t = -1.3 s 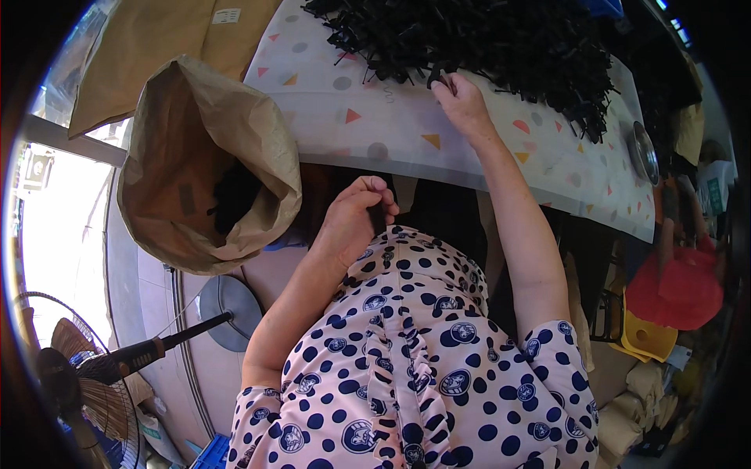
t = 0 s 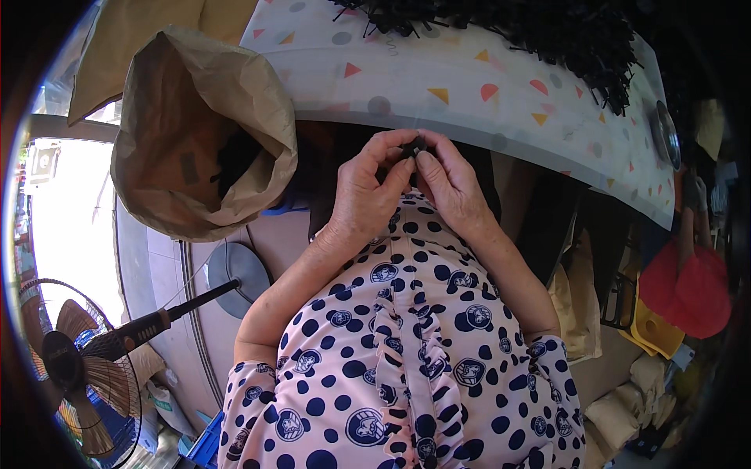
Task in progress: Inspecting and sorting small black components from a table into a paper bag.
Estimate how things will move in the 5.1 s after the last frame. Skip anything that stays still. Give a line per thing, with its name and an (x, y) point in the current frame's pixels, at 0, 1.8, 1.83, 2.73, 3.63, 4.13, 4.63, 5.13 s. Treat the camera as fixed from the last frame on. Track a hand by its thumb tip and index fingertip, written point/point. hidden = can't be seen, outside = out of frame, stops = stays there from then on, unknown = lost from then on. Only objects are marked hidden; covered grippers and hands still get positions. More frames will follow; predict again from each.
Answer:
small black plastic component: hidden hidden hidden (398, 20) (426, 107) (399, 120) (390, 124) (387, 106)
small metal trimming blade: (415, 152) hidden hidden hidden (437, 96) (417, 109) (398, 122) (446, 114)
left hand: (412, 162)/(413, 139) (407, 170)/(409, 136) (406, 169)/(408, 137) (218, 150)/(203, 129) (431, 137)/(430, 83) (411, 138)/(409, 105) (392, 138)/(392, 116) (384, 103)/(393, 78)
right hand: (422, 154)/(411, 139) (424, 156)/(414, 165) (422, 156)/(412, 164) (406, 27)/(410, 7) (423, 106)/(419, 113) (424, 119)/(415, 127) (400, 126)/(396, 134) (426, 116)/(416, 110)

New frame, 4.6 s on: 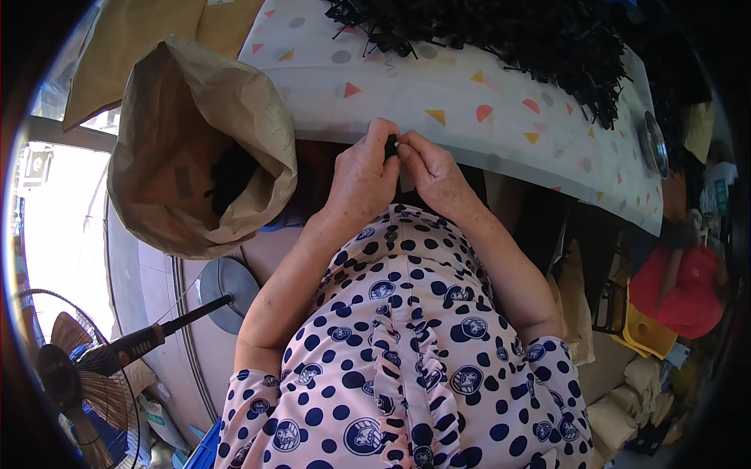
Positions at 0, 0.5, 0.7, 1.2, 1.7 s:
small black plastic component: (391, 147) (390, 130) (411, 148) (422, 156) (401, 141)
small metal trimming blade: (398, 144) (445, 138) (449, 131) (449, 141) (407, 144)
left hand: (392, 160)/(393, 138) (387, 127)/(396, 102) (408, 144)/(423, 120) (422, 170)/(435, 140) (393, 156)/(402, 125)
right hand: (400, 148)/(396, 156) (427, 140)/(416, 134) (433, 142)/(424, 134) (432, 148)/(421, 144) (414, 140)/(393, 129)

